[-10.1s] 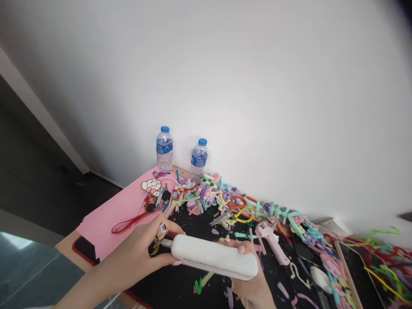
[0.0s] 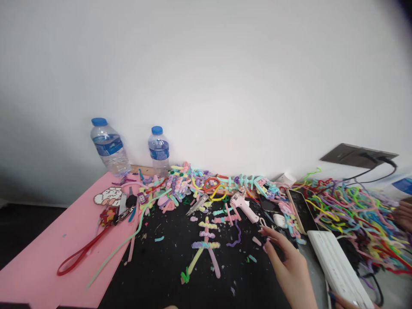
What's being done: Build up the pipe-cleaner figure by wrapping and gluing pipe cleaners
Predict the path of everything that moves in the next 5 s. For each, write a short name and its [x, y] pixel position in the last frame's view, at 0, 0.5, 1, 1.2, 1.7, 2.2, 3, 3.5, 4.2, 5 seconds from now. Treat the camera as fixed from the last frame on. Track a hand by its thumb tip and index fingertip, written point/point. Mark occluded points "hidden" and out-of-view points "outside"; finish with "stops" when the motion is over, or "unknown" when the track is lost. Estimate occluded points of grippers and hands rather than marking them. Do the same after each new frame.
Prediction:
short green pipe cleaner: [185, 277] [185, 277] [185, 277] [186, 276] [185, 278] [194, 262] [207, 237] [204, 240] [205, 220] [208, 221]
right hand: [266, 242]/[262, 231] [252, 229]/[247, 222] [252, 223]/[248, 220] [251, 223]/[246, 222] [246, 223]/[240, 222] [237, 224]/[229, 223] [212, 231]/[220, 242] [208, 235]/[213, 245] [211, 221]/[210, 230] [213, 220]/[213, 231]

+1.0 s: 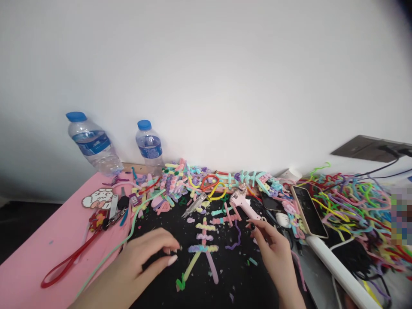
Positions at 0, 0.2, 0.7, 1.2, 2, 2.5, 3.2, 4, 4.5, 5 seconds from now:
short green pipe cleaner: [180, 283] [182, 283] [180, 284] [189, 268] [204, 242] [200, 245] [202, 223] [205, 224] stops
left hand: [168, 257]/[173, 254] [171, 283]/[178, 281] [177, 284]/[179, 288] unknown
right hand: [253, 227]/[248, 223] [252, 227]/[246, 224] [246, 228]/[240, 226] [237, 229]/[228, 227] [209, 237]/[217, 250] [204, 241]/[209, 253] [208, 225]/[207, 235] [210, 223]/[210, 235] [209, 224]/[208, 235] [212, 224]/[212, 236]

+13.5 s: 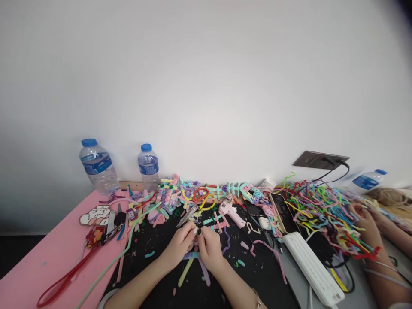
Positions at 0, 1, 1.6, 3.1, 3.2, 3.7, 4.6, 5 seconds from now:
left hand: [198, 228]/[193, 237] [197, 225]/[192, 234] [195, 227]/[191, 237] [198, 226]/[193, 236] [198, 227]/[193, 235] [198, 231]/[190, 240] [192, 225]/[183, 237] [191, 226]/[186, 238]
right hand: [201, 232]/[201, 245] [202, 229]/[199, 237] [199, 232]/[196, 240] [199, 231]/[195, 236] [199, 232]/[195, 237] [197, 234]/[198, 246] [205, 226]/[200, 237] [207, 228]/[202, 234]

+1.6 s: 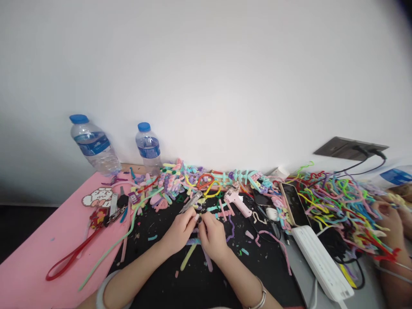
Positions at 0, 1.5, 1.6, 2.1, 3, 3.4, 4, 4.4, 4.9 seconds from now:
pink hot glue gun: [237, 202] [237, 202] [237, 202] [237, 202] [237, 202] [237, 202] [240, 197] [250, 194] [235, 222]
left hand: [198, 217]/[194, 226] [201, 217]/[196, 225] [201, 217]/[196, 224] [201, 221]/[192, 230] [195, 215]/[185, 226] [194, 216]/[188, 227] [203, 233]/[199, 246] [201, 238]/[192, 248] [194, 215]/[190, 227]
right hand: [202, 222]/[199, 229] [202, 220]/[198, 225] [203, 222]/[198, 226] [200, 224]/[200, 235] [209, 217]/[203, 226] [210, 218]/[205, 224] [242, 205]/[242, 194] [245, 201]/[248, 191] [234, 232]/[233, 223]

